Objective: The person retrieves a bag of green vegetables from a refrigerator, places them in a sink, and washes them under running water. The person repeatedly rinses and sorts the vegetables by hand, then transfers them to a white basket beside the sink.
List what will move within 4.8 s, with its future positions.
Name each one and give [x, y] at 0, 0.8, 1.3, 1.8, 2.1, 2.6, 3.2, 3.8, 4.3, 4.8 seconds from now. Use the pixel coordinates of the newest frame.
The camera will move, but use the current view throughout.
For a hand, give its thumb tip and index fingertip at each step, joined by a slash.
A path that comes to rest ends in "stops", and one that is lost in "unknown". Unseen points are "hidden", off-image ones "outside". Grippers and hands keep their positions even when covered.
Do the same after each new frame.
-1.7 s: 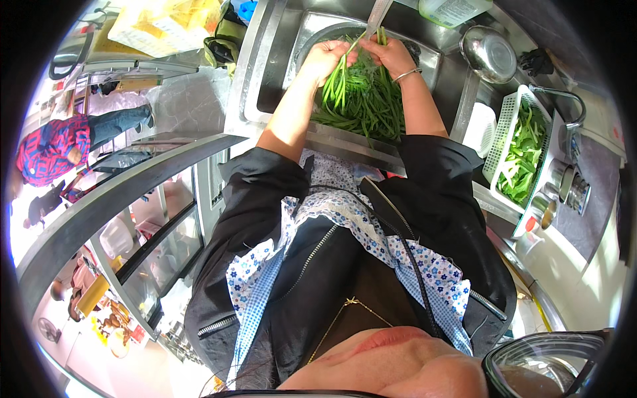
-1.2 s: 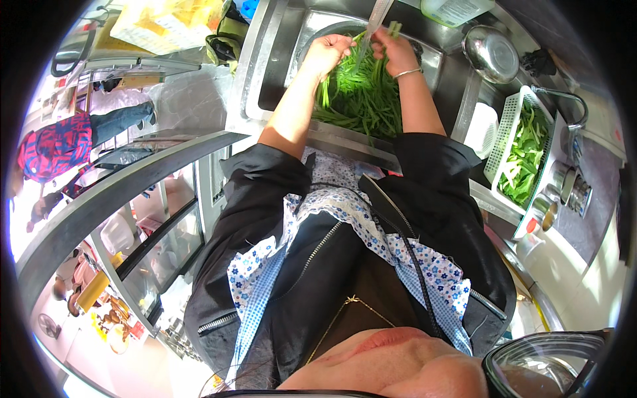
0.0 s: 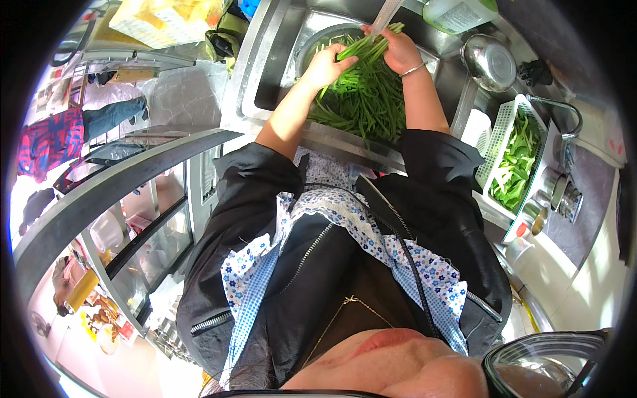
bunch of green chives: [362, 46] [370, 47] [401, 37] [374, 36] [368, 44] [418, 46] [486, 65] [609, 191] [572, 135] hidden
left hand: [352, 62]/[347, 57] [349, 65]/[351, 61] [304, 67]/[305, 64] [374, 55]/[357, 18] [338, 72]/[332, 60] [371, 73]/[358, 43] [437, 68]/[430, 59] [415, 74]/[412, 71] [331, 59]/[336, 63] [356, 62]/[363, 65]
right hand: [381, 25]/[368, 24] [410, 13]/[395, 11] [485, 16]/[471, 5] [395, 11]/[384, 9] [420, 14]/[420, 18] [466, 12]/[459, 14] [499, 54]/[482, 50] [611, 157]/[603, 148] [561, 139]/[553, 142] [489, 137]/[493, 134]

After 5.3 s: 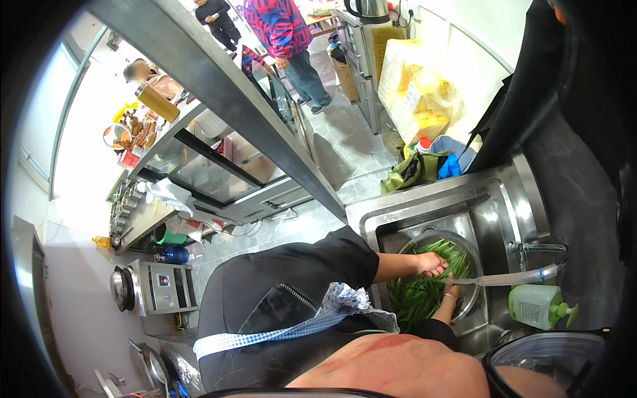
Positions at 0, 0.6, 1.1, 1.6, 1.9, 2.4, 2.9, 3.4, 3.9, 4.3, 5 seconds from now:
bunch of green chives: hidden [464, 272] [455, 272] [474, 278] [472, 274] [485, 309] [463, 272] [458, 259] [456, 258] [448, 244] [450, 247]
left hand: [443, 260]/[445, 266] [466, 259]/[468, 253] [463, 255]/[463, 249] [479, 277]/[491, 262] [478, 261]/[478, 260] [450, 228]/[452, 230] [476, 255]/[479, 248] [470, 258]/[468, 263] [470, 259]/[467, 264] [462, 243]/[462, 246] [462, 251]/[460, 252]
right hand: [447, 274]/[454, 276] [464, 271]/[476, 276] [477, 264]/[484, 264] [499, 265]/[501, 264] [489, 260]/[490, 260] [549, 334]/[546, 331] [493, 256]/[487, 255] [484, 254]/[479, 253] [494, 257]/[492, 256] [489, 264]/[488, 264] [487, 258]/[485, 257]

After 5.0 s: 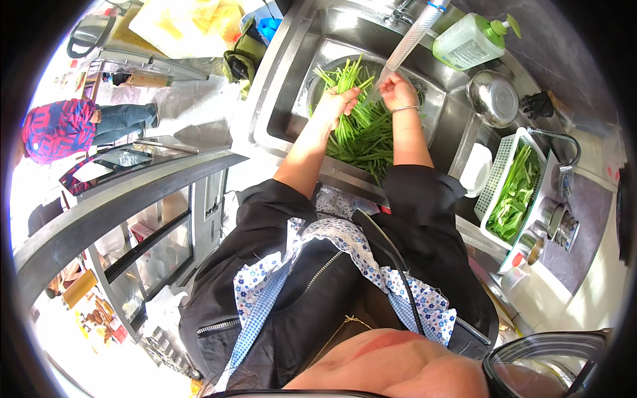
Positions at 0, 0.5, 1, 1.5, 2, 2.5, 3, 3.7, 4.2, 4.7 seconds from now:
bunch of green chives: [344, 98] [351, 97] [343, 99] [342, 105] [374, 118] [327, 92] [341, 99] [349, 101] stops
small bunch of green chives: hidden hidden hidden hidden hidden [440, 78] [425, 87] [390, 100] stops
left hand: [358, 90]/[358, 92] [363, 87]/[366, 87] [362, 90]/[363, 93] [358, 99]/[361, 104] [382, 119]/[384, 120] [331, 87]/[330, 84] [353, 99]/[352, 95] [362, 91]/[368, 96] [367, 90]/[371, 94] [361, 90]/[367, 94]
right hand: [389, 72]/[385, 73] [379, 73]/[375, 75] [423, 63]/[415, 63] [367, 84]/[368, 88] [412, 88]/[407, 88] [490, 72]/[476, 65] [475, 66]/[462, 64] [379, 78]/[377, 78] [376, 80]/[374, 82] [382, 76]/[378, 80]

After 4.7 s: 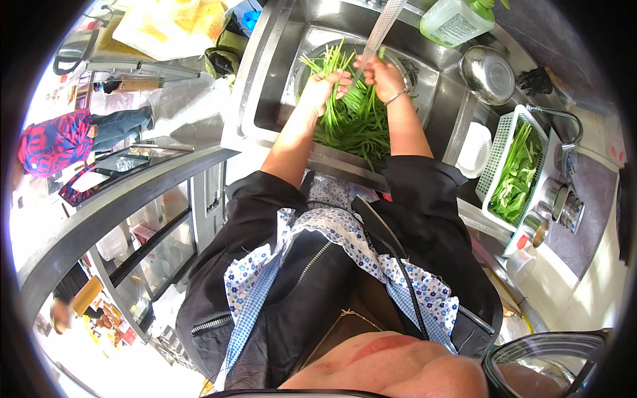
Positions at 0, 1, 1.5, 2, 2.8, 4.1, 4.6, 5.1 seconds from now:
bunch of green chives: [331, 82] [327, 83] [335, 86] [347, 71] [365, 86] [332, 89] stops
small bunch of green chives: [371, 85] [367, 87] [381, 62] [381, 57] [527, 108] [511, 153] stops
left hand: [342, 72]/[349, 76] [342, 71]/[342, 74] [345, 80]/[344, 83] [360, 66]/[359, 64] [388, 67]/[390, 64] [346, 74]/[351, 76] [338, 81]/[341, 83] [339, 73]/[343, 76]
right hand: [363, 56]/[359, 60] [362, 59]/[356, 64] [401, 35]/[389, 35] [391, 39]/[385, 37] [594, 141]/[589, 131] [352, 67]/[348, 67] [346, 67]/[345, 71] [351, 65]/[346, 70]

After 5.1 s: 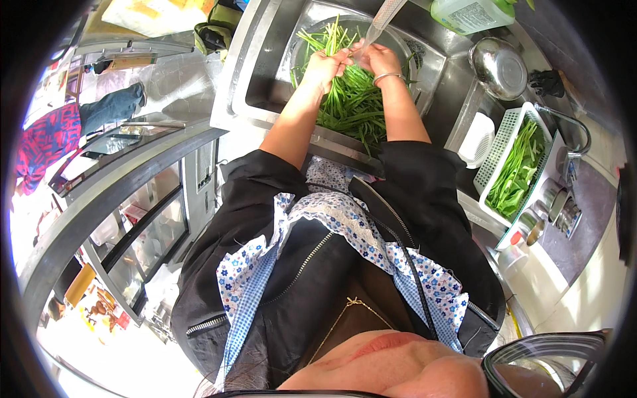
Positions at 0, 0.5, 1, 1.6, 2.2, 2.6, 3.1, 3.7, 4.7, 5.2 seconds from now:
bunch of green chives: [332, 66] [335, 67] [337, 68] [310, 79] [337, 74] [339, 68] [350, 75] [345, 75] [329, 75] [327, 71]
left hand: [346, 50]/[349, 53] [350, 54]/[354, 55] [352, 52]/[360, 58] [326, 64]/[330, 68] [347, 54]/[357, 59] [351, 59]/[357, 67] [357, 60]/[364, 72] [353, 63]/[360, 74] [341, 61]/[344, 59] [330, 52]/[337, 47]
right hand: [359, 43]/[353, 48] [359, 43]/[349, 46] [362, 41]/[358, 41] [451, 34]/[448, 35] [358, 46]/[361, 46] [354, 46]/[353, 49] [372, 46]/[366, 50] [361, 45]/[356, 48] [351, 41]/[353, 49] [379, 73]/[372, 65]

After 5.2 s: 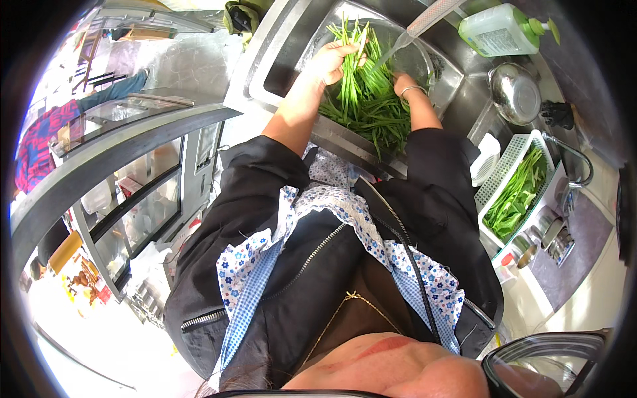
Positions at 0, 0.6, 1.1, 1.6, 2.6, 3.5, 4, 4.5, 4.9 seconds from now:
bunch of green chives: [350, 64] [364, 66] [314, 73] [370, 57] [418, 59] [397, 54] [418, 56] [406, 51] [456, 56]
left hand: [357, 46]/[365, 43] [381, 56]/[382, 50] [317, 53]/[304, 49] [373, 38]/[380, 41] [341, 57]/[341, 53] [364, 61]/[371, 65] [323, 69]/[322, 55] [385, 69]/[388, 70] [359, 72]/[359, 68]
right hand: [399, 75]/[393, 66] [403, 41]/[391, 44] [439, 51]/[428, 53] [445, 51]/[433, 53] [485, 49]/[475, 44] [413, 32]/[403, 32] [476, 41]/[466, 40] [429, 23]/[425, 30] [546, 60]/[537, 59]

